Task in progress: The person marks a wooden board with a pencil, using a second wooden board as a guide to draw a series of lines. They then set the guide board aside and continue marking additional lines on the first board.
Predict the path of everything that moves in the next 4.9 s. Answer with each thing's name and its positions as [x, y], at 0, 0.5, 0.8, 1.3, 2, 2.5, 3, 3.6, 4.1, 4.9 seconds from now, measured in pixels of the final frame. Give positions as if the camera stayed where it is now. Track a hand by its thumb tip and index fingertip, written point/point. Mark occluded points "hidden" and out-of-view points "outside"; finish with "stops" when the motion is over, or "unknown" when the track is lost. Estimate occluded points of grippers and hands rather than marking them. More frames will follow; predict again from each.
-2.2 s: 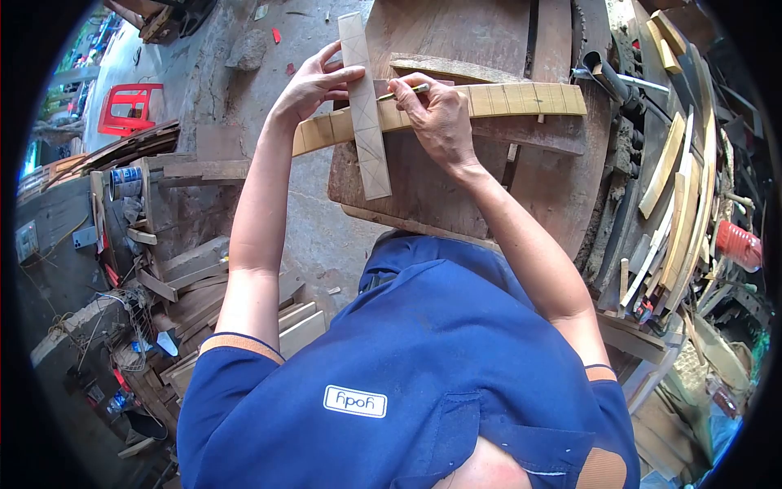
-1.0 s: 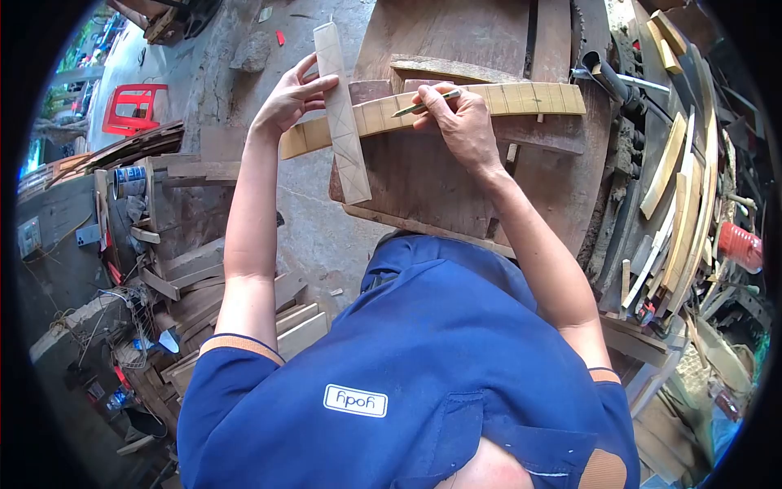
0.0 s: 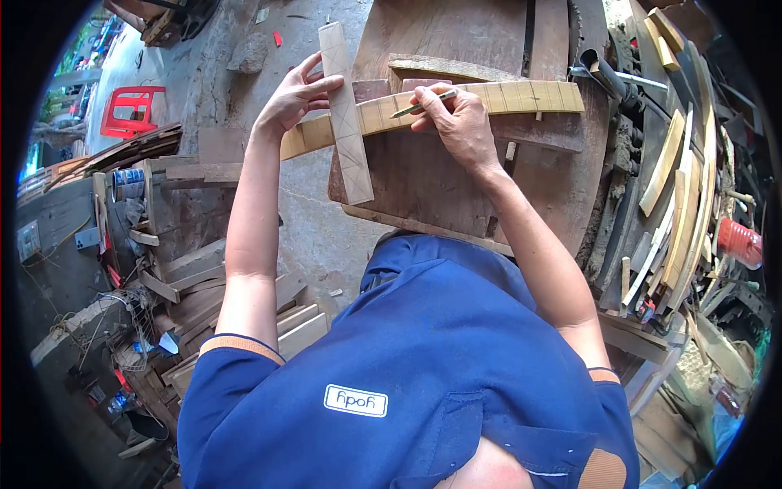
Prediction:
yellow-green pencil: [424, 104] [424, 105] [424, 105] [423, 105] [424, 106] [424, 106] [423, 107] [422, 107] [422, 106] [379, 102]
right hand: [418, 90]/[413, 103] [417, 90]/[411, 104] [418, 90]/[411, 104] [417, 90]/[412, 105] [418, 91]/[412, 104] [418, 91]/[412, 104] [416, 93]/[413, 105] [417, 93]/[412, 106] [416, 92]/[411, 104] [364, 99]/[368, 100]

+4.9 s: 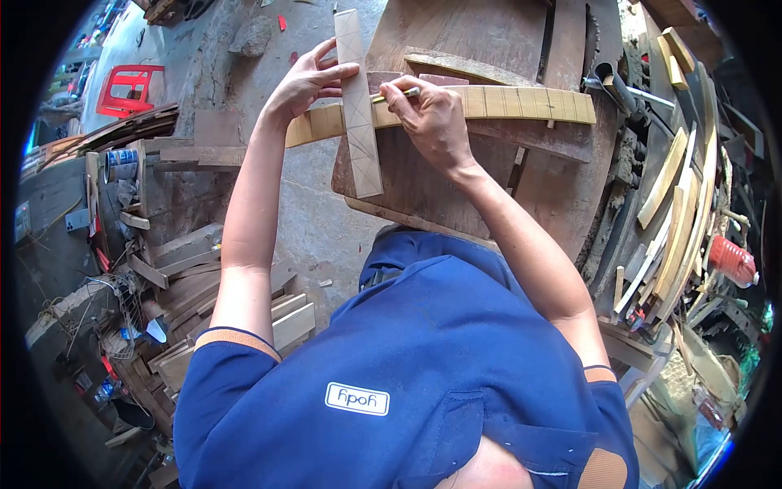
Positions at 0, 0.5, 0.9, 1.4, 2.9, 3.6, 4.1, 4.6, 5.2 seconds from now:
straight pale wooden guide board: [358, 104] [358, 105] [359, 104] [327, 108] [390, 84] stops
yellow-green pencil: [397, 95] [397, 108] [399, 131] hidden [500, 107] [483, 109] [481, 99] [481, 99] hidden
curved yellow board with pencil lines: [442, 104] [442, 104] [442, 104] [437, 104] [470, 106] [477, 107] stops
left hand: [355, 67]/[346, 41] [355, 68]/[345, 41] [356, 69]/[345, 42] [315, 71]/[310, 46] [389, 48]/[381, 18] [396, 49]/[390, 23] stops
right hand: [382, 91]/[385, 92] [385, 97]/[388, 102] [389, 116]/[392, 126] [448, 114]/[449, 75] [496, 97]/[490, 95] [475, 98]/[467, 100] [473, 89]/[467, 91] [474, 91]/[467, 93] unknown

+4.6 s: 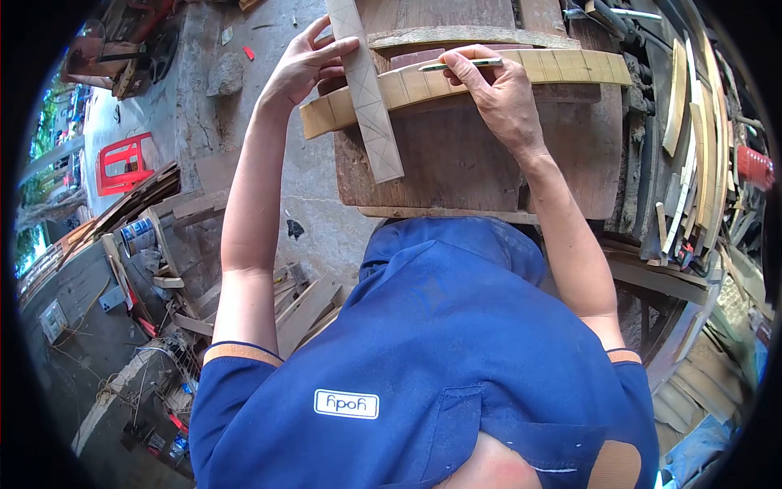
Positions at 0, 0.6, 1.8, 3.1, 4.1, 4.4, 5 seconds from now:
straight pale wooden guide board: [364, 84] [363, 84] [363, 82] [364, 82] [365, 82] [338, 91] [340, 87]
yellow-green pencil: [461, 65] hidden [460, 66] [408, 90] [422, 113] [457, 83] [455, 79]
left hand: [354, 41]/[344, 16] [353, 40]/[343, 15] [354, 40]/[341, 14] [355, 41]/[343, 16] [352, 41]/[339, 17] [321, 48]/[317, 27] [324, 50]/[315, 26]

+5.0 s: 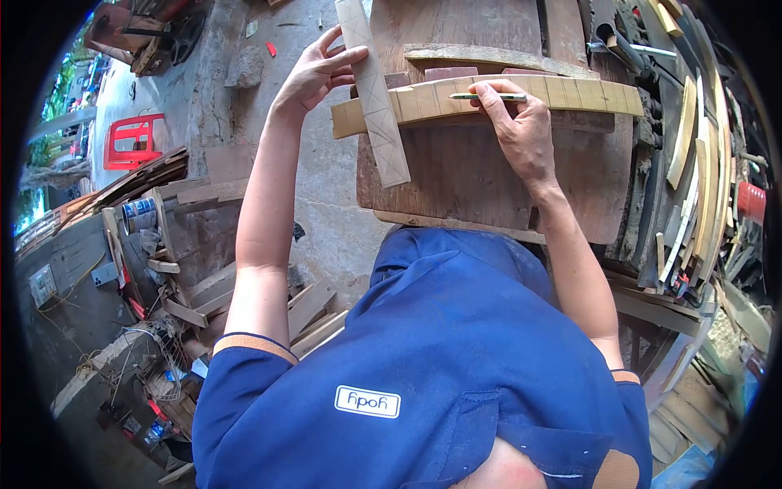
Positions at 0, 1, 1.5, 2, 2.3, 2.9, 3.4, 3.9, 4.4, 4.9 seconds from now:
straight pale wooden guide board: [373, 90] [378, 90] [378, 91] [377, 92] [377, 92] [377, 93] [378, 93] [380, 93] [339, 104] [296, 139]
yellow-green pencil: [487, 97] [486, 97] [486, 97] [485, 97] [455, 93] [419, 84] [418, 92] [425, 117] [450, 89] [574, 74]
left hand: [364, 52]/[355, 28] [372, 51]/[365, 27] [373, 50]/[366, 30] [372, 52]/[363, 28] [373, 53]/[363, 29] [374, 53]/[363, 28] [372, 53]/[362, 27] [373, 54]/[359, 29] [321, 62]/[318, 41] [277, 102]/[281, 83]
right hand: [480, 88]/[472, 88] [479, 90]/[472, 88] [479, 89]/[472, 89] [477, 89]/[470, 89] [446, 86]/[440, 86] [410, 82]/[411, 83] [406, 92]/[411, 94] [413, 111]/[415, 110] [442, 83]/[430, 82] [542, 109]/[553, 62]

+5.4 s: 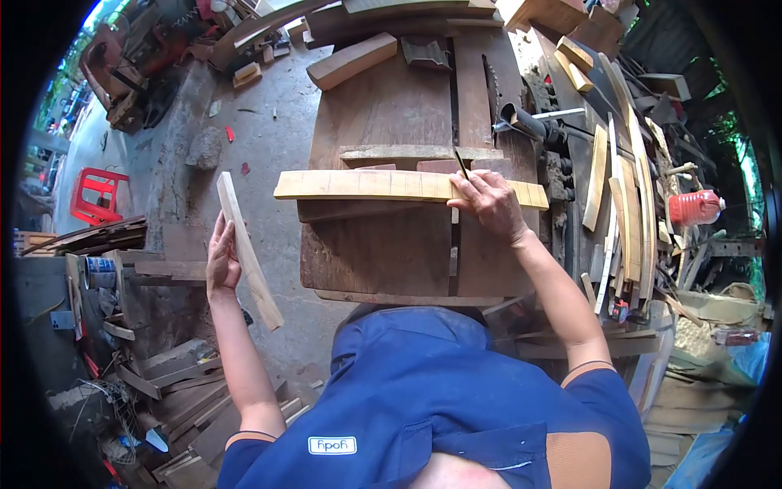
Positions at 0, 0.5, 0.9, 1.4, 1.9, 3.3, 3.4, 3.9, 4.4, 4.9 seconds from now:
straight pale wooden guide board: [246, 253] [268, 276] [294, 291] [305, 263] [282, 221] [289, 202] stops
yellow-green pencil: [464, 171] [474, 136] [488, 153] [474, 171] [458, 192] [360, 229] [350, 227] [307, 205] stops
curved yellow board with pencil lines: [412, 186] [429, 169] [433, 170] [429, 182] [417, 187] stops
left hand: [230, 224]/[229, 206] [248, 247]/[240, 224] [273, 263]/[264, 242] [280, 230]/[278, 220] [261, 186]/[265, 182] [283, 164]/[289, 160] stops
right hand: [450, 202]/[457, 176] [466, 168]/[481, 162] [470, 194]/[473, 162] [472, 198]/[469, 164] [435, 221]/[434, 197] [356, 228]/[358, 224] [346, 226]/[348, 222] [303, 205]/[306, 200] [303, 206]/[305, 201] [307, 203]/[311, 197]

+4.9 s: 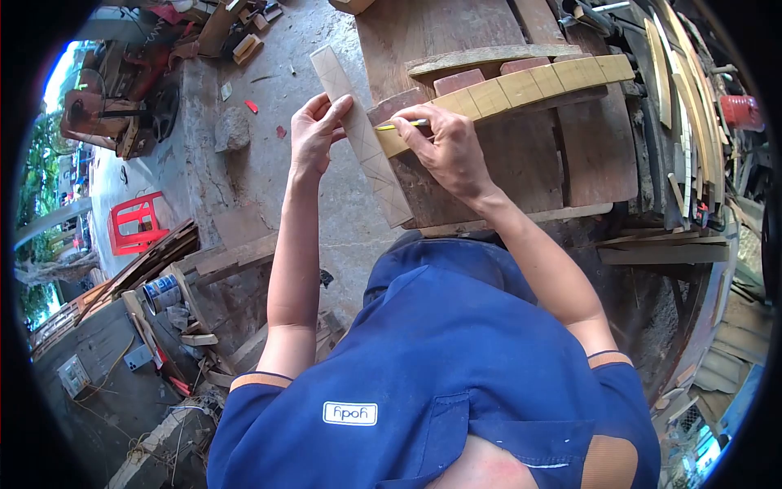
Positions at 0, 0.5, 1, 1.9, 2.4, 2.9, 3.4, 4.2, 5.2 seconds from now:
straight pale wooden guide board: [362, 138] [362, 138] [364, 137] [362, 134] [362, 133] [361, 132] [362, 131] [360, 128] [371, 121]
yellow-green pencil: [401, 125] [417, 136] [423, 162] [455, 151] [450, 150] [399, 133] [403, 152] [447, 155] [439, 135]
left hand: [347, 97]/[346, 92] [347, 97]/[346, 92] [346, 97]/[346, 93] [343, 94]/[344, 89] [345, 92]/[346, 87] [348, 92]/[345, 87] [347, 91]/[346, 88] [340, 86]/[341, 82] [357, 79]/[356, 76]
right hand: [399, 128]/[399, 121] [411, 137]/[412, 134] [418, 160]/[419, 154] [454, 145]/[450, 146] [449, 146]/[444, 145] [395, 135]/[395, 127] [400, 152]/[401, 148] [443, 153]/[443, 150] [437, 134]/[436, 130]

